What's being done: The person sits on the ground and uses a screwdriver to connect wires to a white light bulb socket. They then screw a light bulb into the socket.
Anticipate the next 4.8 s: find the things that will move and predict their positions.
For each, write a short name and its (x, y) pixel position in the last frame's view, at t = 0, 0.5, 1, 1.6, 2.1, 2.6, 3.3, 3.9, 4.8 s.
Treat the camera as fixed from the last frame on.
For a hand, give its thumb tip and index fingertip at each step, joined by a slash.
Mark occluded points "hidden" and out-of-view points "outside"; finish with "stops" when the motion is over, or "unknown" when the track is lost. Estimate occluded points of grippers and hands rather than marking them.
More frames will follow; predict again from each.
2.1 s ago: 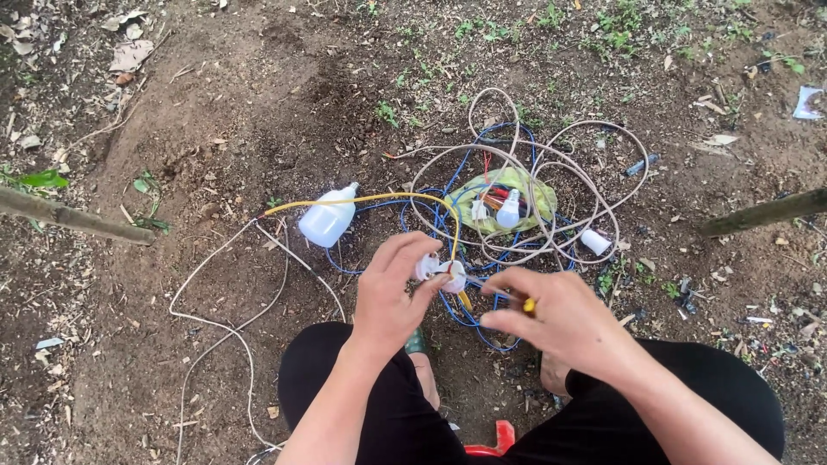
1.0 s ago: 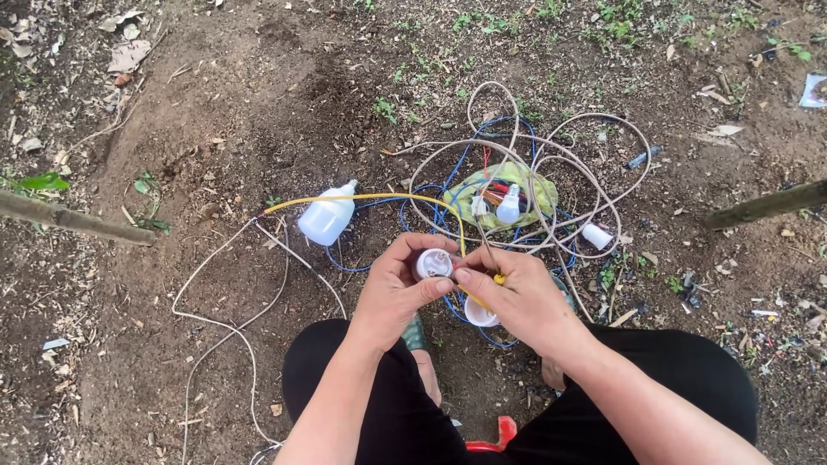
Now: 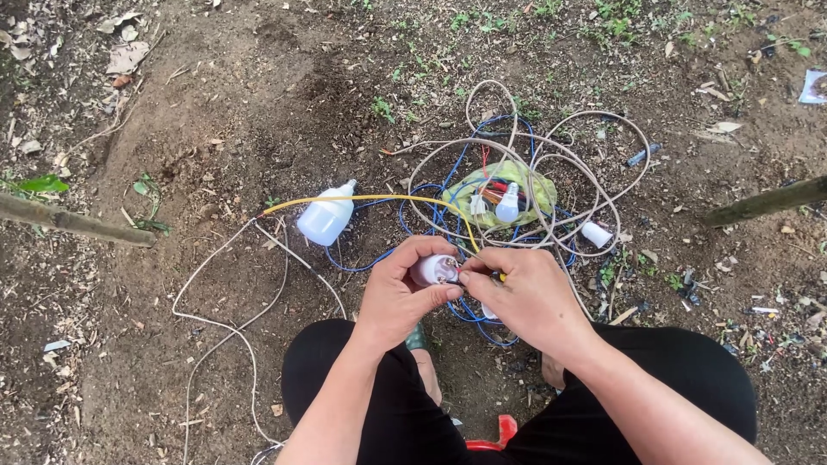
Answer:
white bulb socket body: (437, 270) (440, 273) (439, 273) (443, 266) (443, 292) (435, 292) (444, 262) stops
left hand: (463, 294)/(450, 255) (467, 299)/(455, 259) (468, 298)/(454, 258) (460, 273)/(453, 245) (454, 273)/(456, 272) (446, 277)/(450, 281) (461, 285)/(456, 245) (460, 287)/(455, 250) (459, 285)/(459, 252)
right hand: (470, 274)/(467, 286) (473, 277)/(469, 286) (469, 273)/(468, 291) (475, 272)/(470, 284) (473, 281)/(465, 281) (463, 300)/(458, 294) (476, 272)/(471, 268) (474, 274)/(468, 276) (476, 277)/(468, 283)

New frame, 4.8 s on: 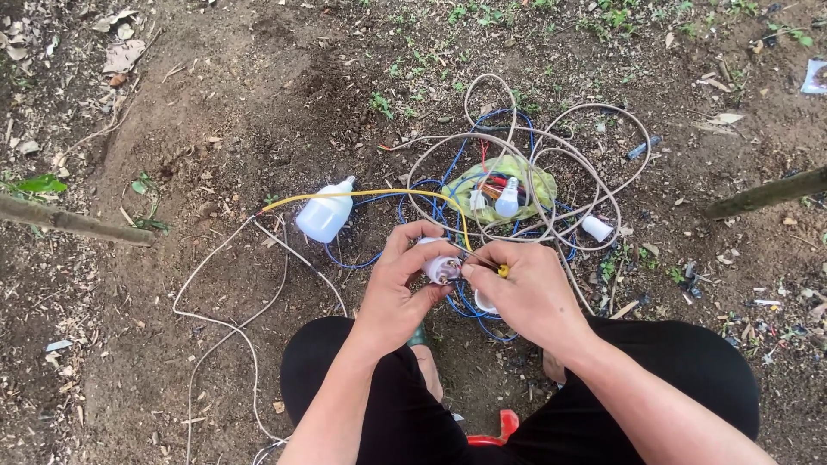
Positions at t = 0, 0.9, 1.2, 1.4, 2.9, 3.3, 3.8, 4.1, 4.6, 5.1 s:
white bulb socket body: (439, 265) (445, 264) (447, 264) (446, 265) (436, 253) (431, 248) (433, 248) (432, 250) (432, 251) (416, 255)
white socket cap: (486, 301) (491, 285) (494, 286) (495, 286) (472, 280) (462, 294) (483, 310) (480, 307) (475, 301) (469, 298)
yellow-handled screwdriver: (503, 270) (502, 257) (503, 256) (504, 257) (494, 251) (490, 268) (488, 272) (492, 271) (497, 257) (479, 264)
left hand: (459, 283)/(459, 250) (460, 282)/(462, 245) (462, 282)/(462, 246) (461, 283)/(462, 245) (459, 267)/(454, 229) (449, 272)/(437, 238) (450, 272)/(442, 232) (452, 270)/(442, 233) (444, 270)/(446, 236) (432, 264)/(435, 241)
right hand: (476, 275)/(468, 281) (473, 268)/(470, 271) (474, 268)/(474, 270) (470, 269)/(473, 272) (462, 243)/(458, 251) (456, 263)/(453, 273) (453, 265)/(449, 283) (459, 261)/(449, 268) (461, 251)/(455, 233) (489, 267)/(475, 258)

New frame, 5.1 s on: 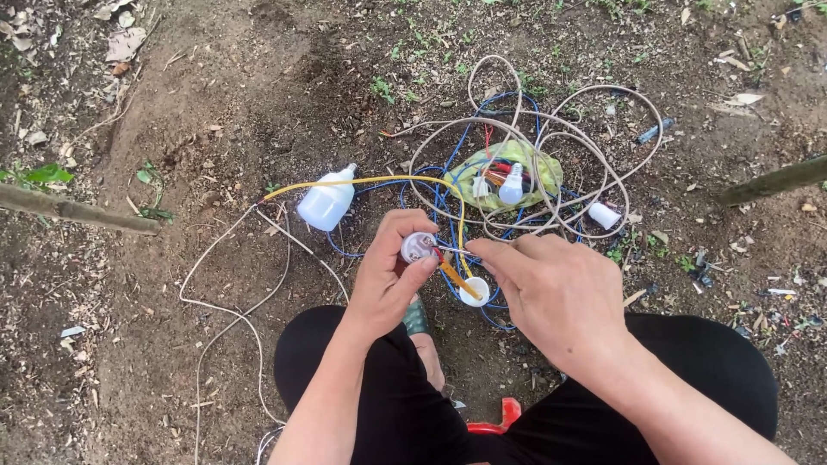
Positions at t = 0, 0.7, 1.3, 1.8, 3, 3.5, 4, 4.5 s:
white bulb socket body: (419, 247) (426, 248) (425, 250) (418, 242) (438, 258) (442, 259) (431, 245) (432, 250)
yellow-handled screwdriver: (485, 256) (484, 252) (483, 254) (528, 251) (487, 259) (486, 262) (497, 246) (495, 253)
left hand: (436, 256)/(439, 232) (445, 256)/(442, 228) (444, 259)/(443, 232) (438, 249)/(434, 223) (464, 273)/(456, 240) (467, 276)/(458, 240) (456, 271)/(443, 208) (461, 273)/(454, 237)
right hand: (495, 259)/(481, 249) (500, 256)/(485, 244) (499, 255)/(485, 249) (498, 243)/(490, 240) (466, 249)/(462, 249) (472, 249)/(467, 251) (468, 245)/(458, 245) (465, 250)/(464, 259)

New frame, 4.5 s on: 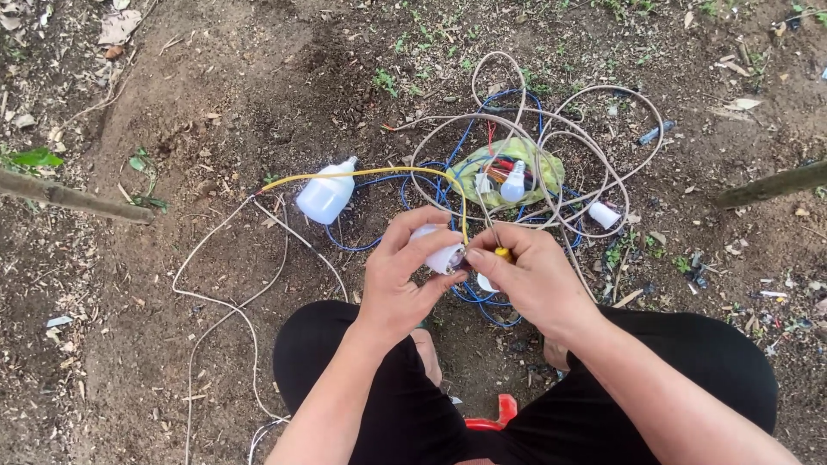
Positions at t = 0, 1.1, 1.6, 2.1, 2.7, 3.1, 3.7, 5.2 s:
white bulb socket body: (439, 249) (444, 252) (416, 243) (411, 254) (408, 253) (406, 253) (402, 249) (391, 246)
white socket cap: (488, 280) (475, 286) (457, 289) (451, 286) (443, 283) (441, 283) (435, 281) (421, 275)
yellow-handled screwdriver: (501, 253) (500, 257) (520, 247) (495, 262) (494, 259) (494, 260) (506, 266) (494, 269)
yellow electrical cable: (426, 169) (417, 170) (415, 169) (418, 170) (414, 168) (414, 168) (411, 167) (405, 165)
left hand: (468, 273)/(462, 236) (472, 271)/(464, 230) (432, 262)/(430, 228) (436, 278)/(431, 241) (433, 268)/(426, 238) (433, 266)/(423, 235) (423, 259)/(417, 231) (410, 252)/(409, 233)
right hand: (471, 250)/(469, 259) (473, 252)/(473, 259) (514, 255)/(490, 222) (509, 274)/(490, 256) (509, 269)/(493, 253) (508, 271)/(489, 254) (505, 285)/(494, 251) (488, 273)/(473, 251)

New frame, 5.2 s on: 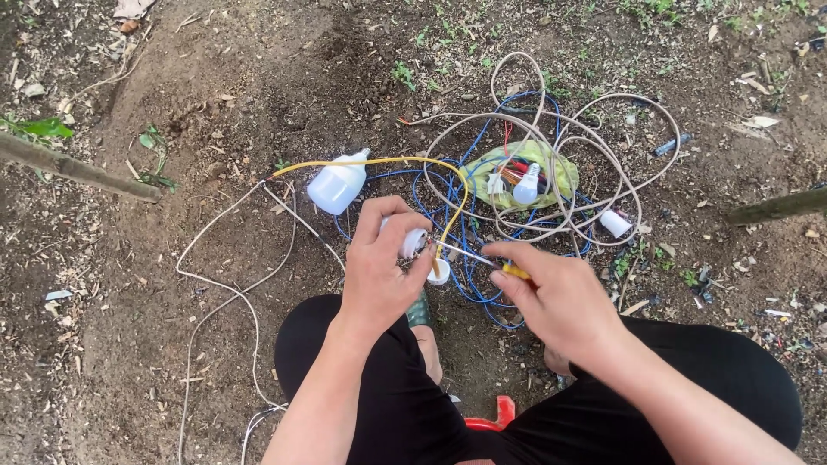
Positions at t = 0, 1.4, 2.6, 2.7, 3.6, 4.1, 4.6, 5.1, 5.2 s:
white socket cap: (438, 271) (445, 270) (445, 271) (445, 269) (449, 266) stops
yellow-handled screwdriver: (510, 270) (489, 275) (491, 275) (492, 277) (524, 277) (492, 269) (516, 264) (485, 261) (484, 262)
right hand: (504, 274)/(489, 250) (494, 278)/(474, 278) (498, 289)/(482, 283) (500, 283)/(481, 287) (487, 286)/(484, 263) (463, 291)/(461, 243) (499, 264)/(491, 222) (495, 270)/(480, 256) (495, 270)/(480, 256)

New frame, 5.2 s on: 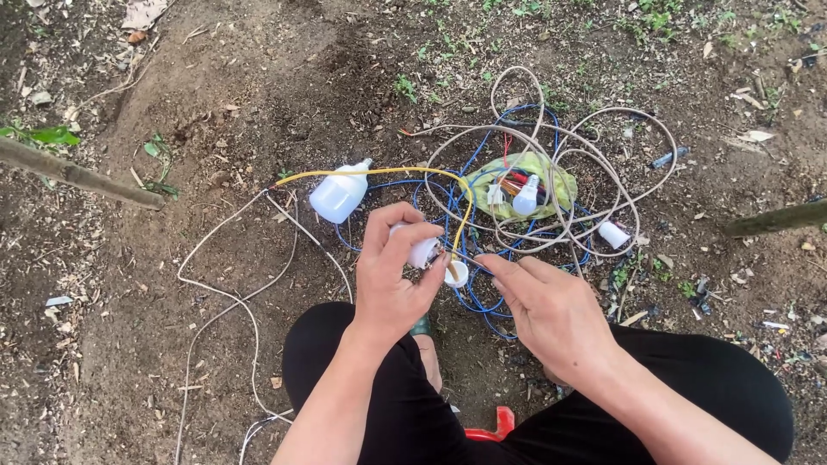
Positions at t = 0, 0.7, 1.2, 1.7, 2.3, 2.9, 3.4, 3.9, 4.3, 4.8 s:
white bulb socket body: (420, 249) (424, 250) (425, 254) (431, 254) (434, 261) (412, 246) (437, 251) (456, 260) (453, 262) (445, 259)
white socket cap: (456, 274) (450, 273) (451, 274) (457, 278) (457, 277) (461, 265) (463, 264) (476, 267) stops
yellow-handled screwdriver: (487, 269) (484, 268) (513, 319) (482, 269) (517, 326) (498, 313) (495, 279) (506, 275) stops
left hand: (445, 253)/(443, 232) (443, 257)/(445, 237) (443, 263)/(444, 244) (450, 264)/(452, 243) (448, 267)/(452, 250) (441, 246)/(437, 231) (448, 261)/(463, 219) (471, 286)/(472, 232) (470, 288)/(465, 231) (452, 276)/(455, 230)
right hand: (498, 277)/(483, 263) (502, 288)/(483, 259) (492, 297)/(463, 298) (512, 298)/(485, 258) (490, 297)/(467, 300) (456, 293)/(460, 261) (452, 291)/(459, 256) (459, 291)/(470, 252) (456, 285)/(471, 251) (450, 289)/(462, 253)

